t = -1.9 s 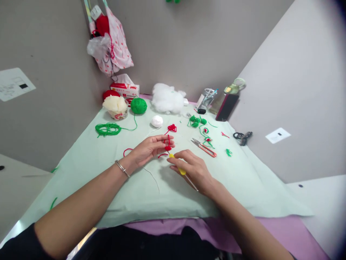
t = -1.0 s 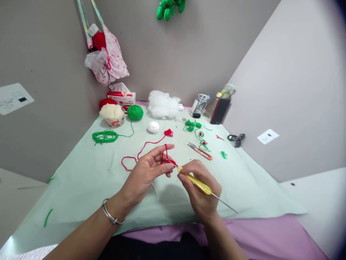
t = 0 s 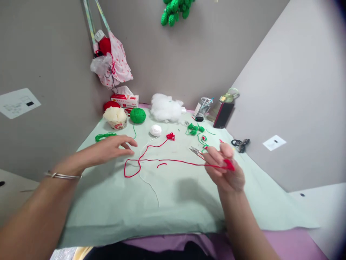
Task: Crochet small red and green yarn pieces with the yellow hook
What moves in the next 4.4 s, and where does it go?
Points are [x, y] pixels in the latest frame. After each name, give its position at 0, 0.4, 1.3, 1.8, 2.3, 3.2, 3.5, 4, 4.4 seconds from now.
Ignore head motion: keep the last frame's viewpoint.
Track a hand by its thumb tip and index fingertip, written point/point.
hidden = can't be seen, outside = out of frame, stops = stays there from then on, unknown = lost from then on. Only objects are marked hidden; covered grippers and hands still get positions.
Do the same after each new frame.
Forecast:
yellow crochet hook: [222, 146] [230, 171] [206, 178] [195, 180] [196, 185] [205, 189] [208, 192] [201, 215] [210, 209]
small red crochet piece with trailing yarn: [229, 165] [229, 207] [312, 183] [181, 194] [180, 199] [187, 200] [187, 196] [180, 190] [182, 192]
white yarn strand: [146, 182] [144, 146] [161, 167] [172, 182] [173, 184] [178, 177] [160, 167] [170, 172] [172, 173]
left hand: [135, 150]/[136, 148] [145, 146]/[143, 147] unknown
right hand: [229, 159]/[225, 159] [232, 202]/[233, 200] [280, 172]/[284, 176] [176, 184]/[176, 181] [175, 192]/[176, 192] [182, 191]/[183, 194] [184, 191]/[186, 190] [187, 190]/[181, 183] [185, 191]/[182, 189]

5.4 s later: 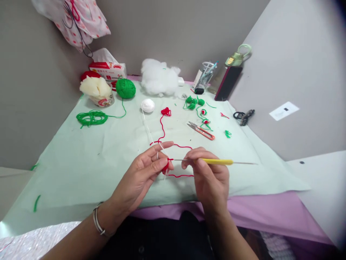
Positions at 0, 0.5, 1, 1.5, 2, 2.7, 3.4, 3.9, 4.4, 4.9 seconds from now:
yellow crochet hook: [215, 162] [216, 163] [216, 174] [210, 187] [190, 197] [218, 173] [214, 163] [207, 165] [199, 174] [200, 161]
small red crochet piece with trailing yarn: [167, 166] [168, 164] [168, 162] [169, 161] [170, 169] [169, 170] [161, 172] [172, 165] [174, 163] [180, 164]
left hand: [172, 155]/[174, 143] [173, 158]/[171, 142] [172, 159]/[169, 142] [174, 159]/[170, 143] [177, 161]/[175, 144] [177, 161]/[178, 146] [168, 163]/[176, 147] [181, 165]/[175, 142] [179, 160]/[168, 136] [176, 156]/[176, 141]
right hand: [196, 158]/[188, 159] [195, 160]/[190, 159] [191, 165]/[183, 166] [185, 172]/[177, 170] [177, 173]/[169, 163] [194, 165]/[185, 161] [197, 160]/[189, 161] [187, 161]/[180, 159] [176, 164]/[175, 161] [183, 160]/[188, 157]

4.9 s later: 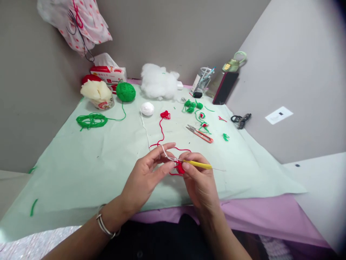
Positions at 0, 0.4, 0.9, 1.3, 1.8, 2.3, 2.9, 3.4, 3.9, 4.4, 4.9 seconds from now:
yellow crochet hook: [199, 165] [200, 162] [200, 161] [207, 167] [208, 166] [206, 166] [203, 167] [201, 168] [207, 158] [219, 168] [219, 190]
small red crochet piece with trailing yarn: [180, 168] [181, 165] [182, 166] [182, 165] [184, 164] [183, 163] [175, 163] [173, 165] [169, 167] stops
white yarn strand: [163, 149] [166, 149] [169, 157] [169, 148] [168, 146] [162, 147] [162, 147] [158, 147] [159, 147] stops
left hand: [175, 159]/[176, 145] [178, 168]/[177, 147] [176, 185]/[183, 162] [171, 153]/[177, 140] [173, 151]/[177, 139] [176, 159]/[171, 140] [179, 161]/[171, 143] [173, 163]/[166, 138] [168, 163]/[169, 148] [173, 166]/[171, 146] [172, 164]/[171, 148]
right hand: [182, 163]/[187, 161] [183, 161]/[188, 158] [184, 161]/[190, 158] [183, 161]/[189, 160] [185, 160]/[193, 159] [183, 159]/[191, 159] [178, 158]/[184, 160] [181, 162]/[177, 158] [195, 157]/[188, 161] [197, 166]/[188, 168] [190, 176]/[178, 174]

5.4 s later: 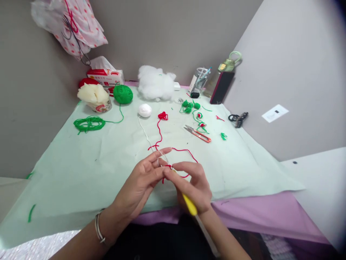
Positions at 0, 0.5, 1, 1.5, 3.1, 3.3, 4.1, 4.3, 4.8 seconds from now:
yellow crochet hook: [188, 201] [196, 192] [205, 166] [212, 167] [191, 209] [201, 209] [207, 164] [215, 186] [195, 210]
small red crochet piece with trailing yarn: [167, 170] [168, 168] [169, 168] [168, 171] [170, 173] [174, 173] [180, 182] [174, 180] [168, 172]
left hand: [171, 163]/[169, 147] [174, 164]/[170, 146] [174, 164]/[172, 147] [170, 164]/[170, 149] [173, 160]/[179, 153] [176, 165]/[179, 151] [175, 173]/[180, 153] [170, 170]/[176, 151] [173, 173]/[174, 148]
right hand: [176, 174]/[166, 170] [175, 172]/[167, 166] [185, 162]/[178, 160] [193, 166]/[183, 165] [175, 184]/[168, 180] [178, 182]/[174, 175] [192, 170]/[182, 176] [187, 180]/[175, 181] [177, 182]/[166, 174]

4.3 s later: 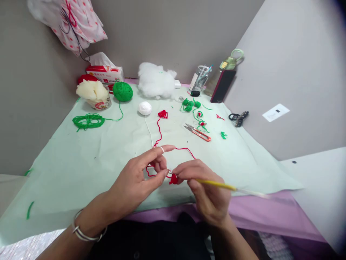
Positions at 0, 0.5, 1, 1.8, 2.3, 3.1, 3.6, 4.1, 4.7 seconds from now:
yellow crochet hook: [216, 184] [195, 208] [183, 204] [211, 189] [204, 186] [207, 161] [218, 172] [217, 186] [215, 171]
small red crochet piece with trailing yarn: [174, 178] [168, 171] [170, 171] [167, 170] [173, 172] [173, 173] [172, 173] [170, 171] [178, 179]
left hand: [170, 168]/[177, 150] [173, 171]/[175, 146] [175, 173]/[170, 143] [170, 166]/[172, 147] [177, 168]/[175, 149] [176, 172]/[176, 153] [175, 171]/[175, 152] [173, 169]/[171, 148] [171, 169]/[179, 157]
right hand: [187, 179]/[175, 179] [177, 180]/[166, 172] [174, 181]/[166, 175] [188, 177]/[178, 173] [178, 174]/[169, 169] [193, 161]/[186, 163] [195, 170]/[184, 171] [191, 176]/[179, 175] [194, 172]/[183, 176]

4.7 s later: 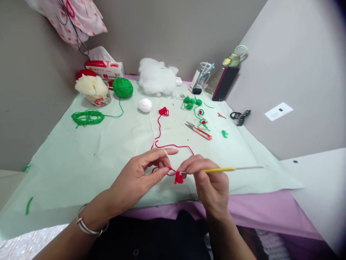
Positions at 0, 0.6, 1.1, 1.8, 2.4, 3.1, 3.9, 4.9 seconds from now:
yellow crochet hook: [217, 170] [194, 217] [194, 210] [204, 187] [210, 158] [221, 189] [208, 176] [210, 171]
small red crochet piece with trailing yarn: [178, 177] [171, 172] [175, 172] [171, 168] [175, 171] [172, 170] [175, 172] [172, 169]
left hand: [172, 167]/[180, 154] [170, 164]/[177, 157] [175, 168]/[176, 148] [176, 162]/[178, 151] [178, 170]/[179, 150] [173, 167]/[175, 148] stops
right hand: [195, 171]/[184, 174] [178, 185]/[164, 181] [181, 182]/[171, 174] [186, 169]/[177, 164] [197, 158]/[189, 160] [191, 178]/[180, 175] [190, 167]/[179, 167] [190, 165]/[182, 163]

